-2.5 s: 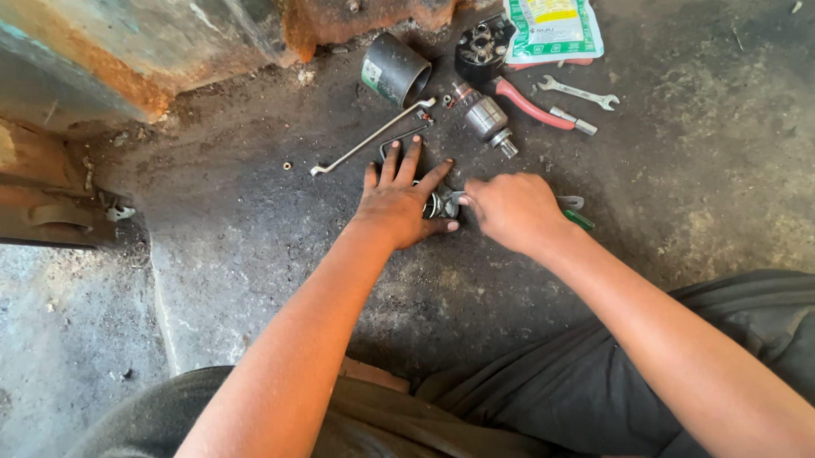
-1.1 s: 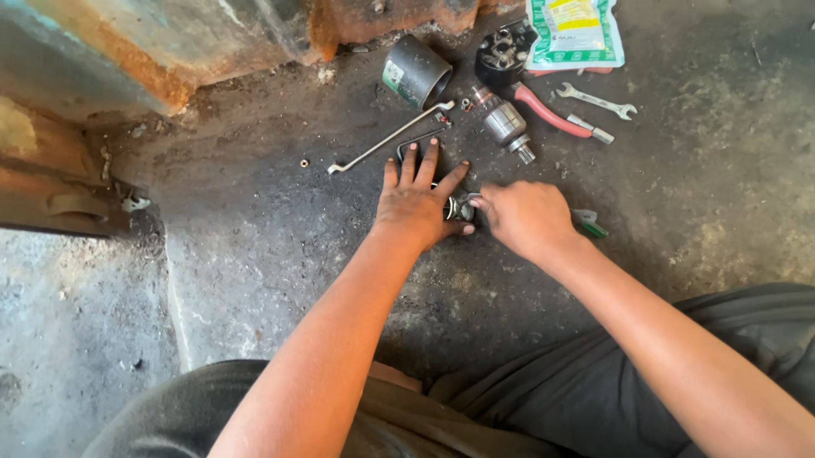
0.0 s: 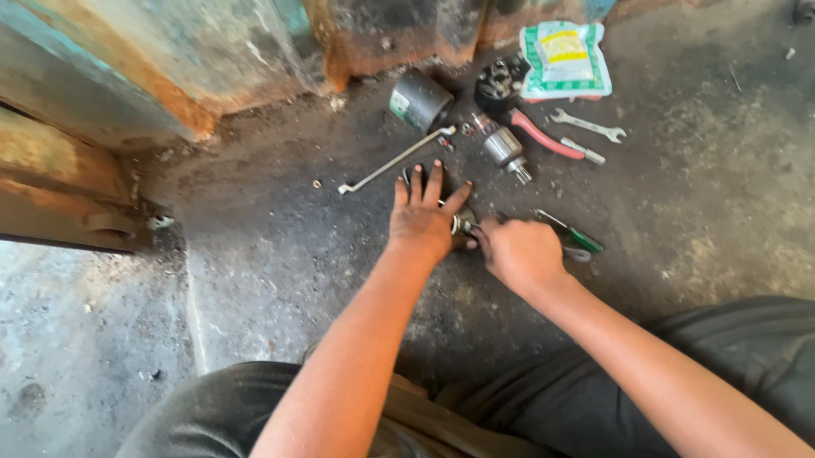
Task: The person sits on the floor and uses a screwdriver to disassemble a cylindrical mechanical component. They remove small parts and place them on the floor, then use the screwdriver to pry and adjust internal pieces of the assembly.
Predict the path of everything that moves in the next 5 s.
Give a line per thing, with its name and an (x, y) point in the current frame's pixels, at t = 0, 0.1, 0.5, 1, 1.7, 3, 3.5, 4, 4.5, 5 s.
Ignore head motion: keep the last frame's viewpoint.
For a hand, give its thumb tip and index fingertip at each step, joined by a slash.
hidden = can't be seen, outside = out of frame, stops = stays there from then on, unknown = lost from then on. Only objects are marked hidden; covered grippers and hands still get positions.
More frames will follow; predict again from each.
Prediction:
flat steel blade with hole: (532, 242) (530, 238) (537, 235) (532, 244) (531, 252) (546, 248) (533, 250) (530, 253) (530, 250) (535, 224)
left hand: (472, 245)/(467, 182) (473, 245)/(468, 182) (473, 252)/(474, 187) (476, 251)/(475, 187) (474, 251)/(474, 184) (478, 248)/(468, 182) (473, 252)/(465, 181) (473, 258)/(466, 181) (473, 258)/(466, 181) (468, 265)/(465, 184)
right hand: (478, 236)/(492, 237) (476, 223)/(490, 229) (482, 230)/(493, 232) (482, 228)/(496, 234) (484, 249)/(495, 249) (504, 257)/(500, 238) (484, 249)/(493, 242) (483, 249)/(489, 242) (481, 245)/(490, 245) (489, 216)/(494, 206)

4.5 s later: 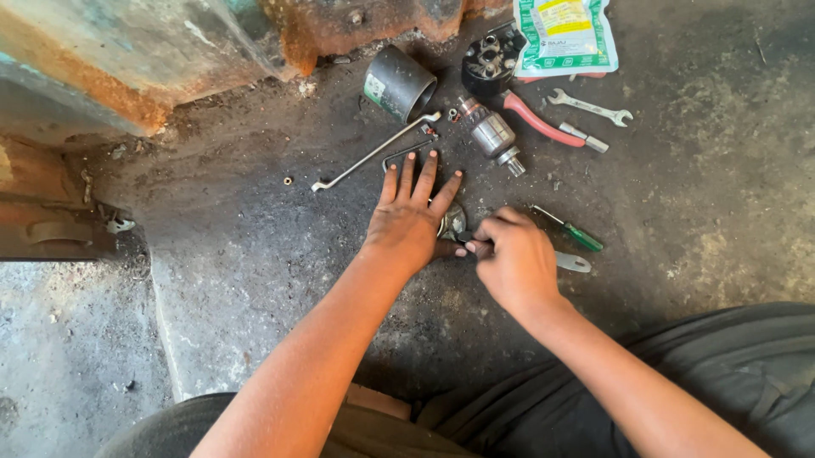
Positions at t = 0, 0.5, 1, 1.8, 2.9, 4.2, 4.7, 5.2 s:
flat steel blade with hole: (528, 252) (534, 223) (535, 238) (540, 252) (526, 240) (525, 242) (529, 243) (532, 249)
right hand: (473, 246)/(483, 246) (482, 214)/(488, 202) (477, 245)/(481, 238) (484, 254)/(489, 253) (473, 236)/(481, 228) (472, 232)/(480, 229) (470, 234)/(480, 234) (477, 242)/(485, 239)

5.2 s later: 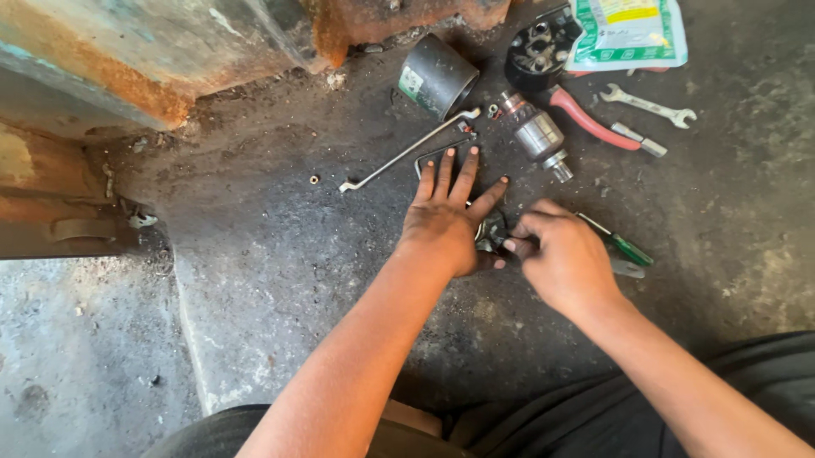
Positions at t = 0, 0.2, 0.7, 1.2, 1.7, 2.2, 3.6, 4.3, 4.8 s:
round silver motor end housing: (486, 232) (489, 233) (494, 231) (491, 228) (492, 232) (492, 229) (498, 232) (444, 266) (449, 267)
flat steel blade with hole: (576, 256) (571, 252) (572, 244) (575, 253) (572, 249) (579, 249) (581, 247) (666, 313) (661, 302)
left hand: (503, 267)/(503, 179) (503, 266)/(509, 181) (517, 250)/(515, 178) (505, 261)/(515, 171) (503, 258)/(516, 172) (498, 258)/(516, 173) (493, 255)/(515, 175) (476, 288)/(436, 209) (463, 241)/(445, 230)
right hand: (513, 246)/(523, 243) (512, 247)/(522, 240) (518, 236)/(516, 225) (514, 243)/(524, 239) (511, 236)/(521, 231) (513, 240)/(525, 239) (513, 239)/(528, 240) (596, 275)/(607, 271) (604, 270)/(601, 261)

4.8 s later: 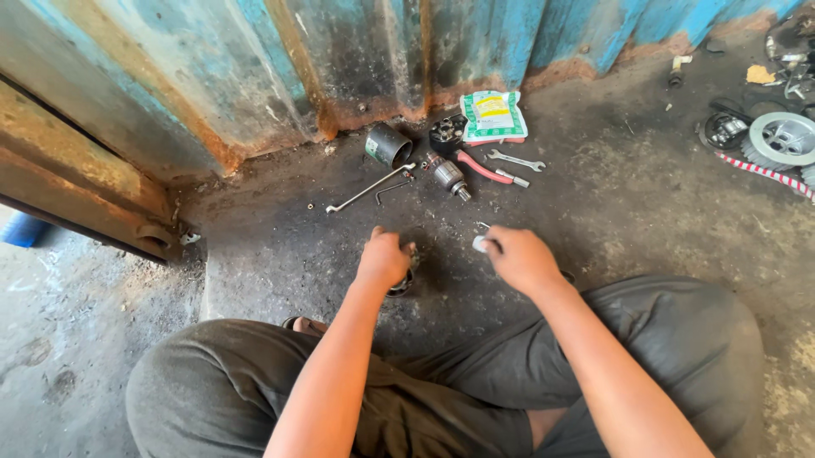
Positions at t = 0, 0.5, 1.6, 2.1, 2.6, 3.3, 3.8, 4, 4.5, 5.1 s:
round silver motor end housing: (402, 267) (444, 232) (460, 209) (457, 214) (454, 220) (456, 224) stops
flat steel blade with hole: (522, 261) (510, 272) (505, 234) (502, 237) (500, 242) (499, 244) (495, 252) (497, 253) stops
left hand: (410, 246)/(399, 242) (415, 218)/(423, 222) (429, 201)/(432, 193) (431, 201)/(429, 202) (428, 206)/(426, 198) (428, 213)/(430, 205) (425, 224)/(425, 220) (425, 225)/(429, 217) (429, 220)/(434, 211) (423, 218)/(431, 210)
right hand: (485, 242)/(486, 240) (462, 240)/(476, 250) (473, 220)/(483, 231) (468, 225)/(483, 235) (466, 232)/(481, 236) (465, 231)/(483, 233) (459, 244)/(472, 247) (463, 242)/(475, 242) (465, 239)/(476, 250) (466, 236)/(475, 244)

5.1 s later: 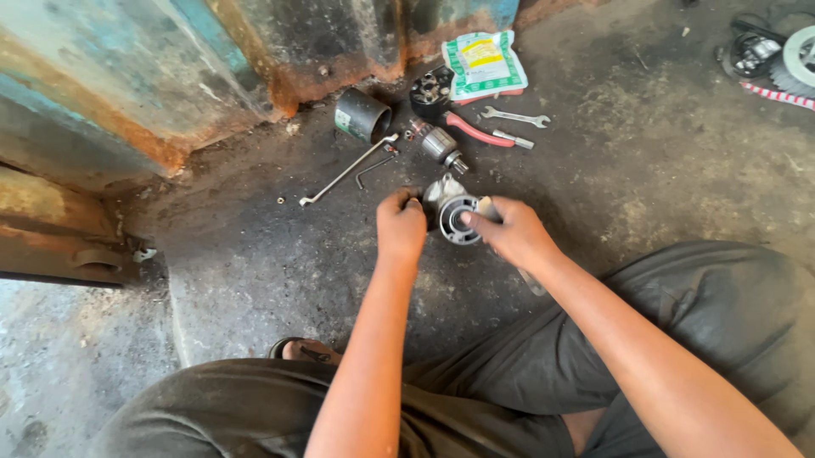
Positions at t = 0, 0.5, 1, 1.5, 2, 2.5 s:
round silver motor end housing: (455, 212) (455, 217) (374, 189) (354, 179) (388, 175) (401, 175)
flat steel blade with hole: (513, 247) (510, 248) (482, 262) (472, 257) (461, 253) (461, 253)
dark L-shaped hex key: (372, 167) (372, 167) (384, 185) (396, 203) (408, 221) (474, 173)
left hand: (417, 201)/(425, 191) (459, 205)/(447, 205) (363, 176)/(353, 174) (323, 172)/(330, 176) (360, 153)/(363, 157) (402, 153)/(395, 145)
right hand: (467, 219)/(478, 226) (465, 222)/(475, 236) (452, 239)/(454, 212) (380, 207)/(362, 185) (419, 227)/(414, 213) (475, 159)/(472, 153)

